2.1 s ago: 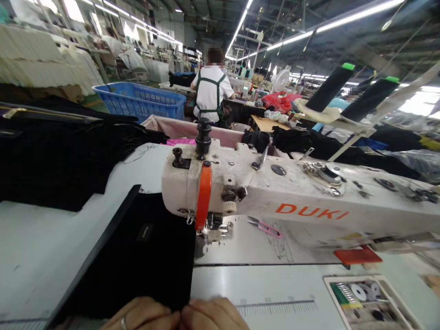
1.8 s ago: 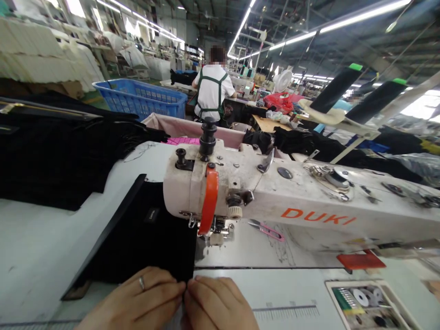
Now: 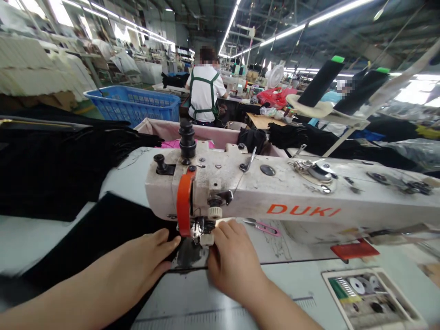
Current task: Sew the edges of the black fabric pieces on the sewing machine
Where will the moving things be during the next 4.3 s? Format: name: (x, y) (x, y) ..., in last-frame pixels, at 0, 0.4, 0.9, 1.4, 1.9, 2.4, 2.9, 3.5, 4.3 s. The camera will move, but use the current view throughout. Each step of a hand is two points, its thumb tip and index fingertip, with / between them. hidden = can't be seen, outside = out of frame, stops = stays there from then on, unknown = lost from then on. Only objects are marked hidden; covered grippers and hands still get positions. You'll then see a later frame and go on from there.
black fabric panel with zipper: (103, 246) (112, 289) (118, 279) (117, 278) (123, 247) (135, 213) (129, 227) (131, 215) (133, 211)
left hand: (169, 255)/(185, 247) (179, 274)/(196, 244) (176, 258)/(192, 238) (169, 328)/(187, 296) (177, 278)/(189, 251) (171, 247)/(186, 237) (181, 252)/(189, 243) (184, 235)/(188, 235) (184, 228)/(190, 231)
right hand: (215, 251)/(211, 248) (205, 241)/(200, 245) (195, 265)/(187, 258) (187, 303)/(196, 294) (186, 280)/(189, 258) (198, 248)/(196, 238) (198, 251)/(195, 250) (205, 243)/(199, 247) (203, 240)/(197, 248)

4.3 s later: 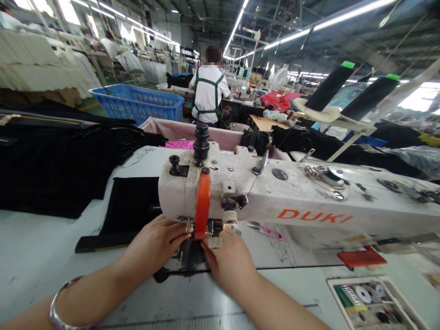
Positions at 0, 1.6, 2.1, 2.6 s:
black fabric panel with zipper: (52, 168) (52, 168) (56, 171) (24, 207)

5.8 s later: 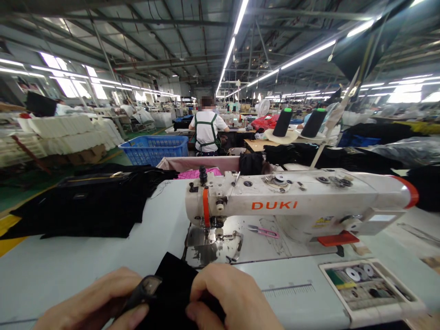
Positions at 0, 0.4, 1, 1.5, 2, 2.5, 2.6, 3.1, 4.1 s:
black fabric panel with zipper: (168, 293) (142, 300) (156, 270) (158, 263) (159, 262) (155, 266) stops
right hand: (181, 316)/(185, 309) outside/(162, 325) (206, 265)/(207, 269) (207, 270)/(205, 273) (209, 263)/(207, 270) (229, 269)/(215, 261) (236, 257)/(222, 250) (205, 323)/(218, 306) (210, 305)/(211, 321)

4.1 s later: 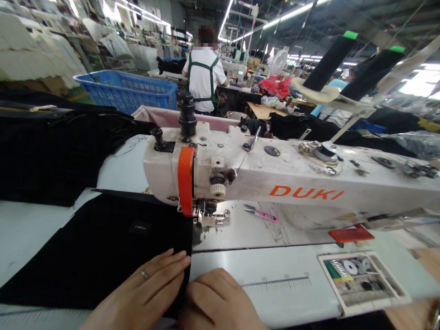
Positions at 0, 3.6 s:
black fabric panel with zipper: (113, 249) (135, 262)
left hand: (156, 294)/(188, 272) (161, 276)/(179, 263)
right hand: (185, 300)/(185, 315) (196, 243)/(187, 241)

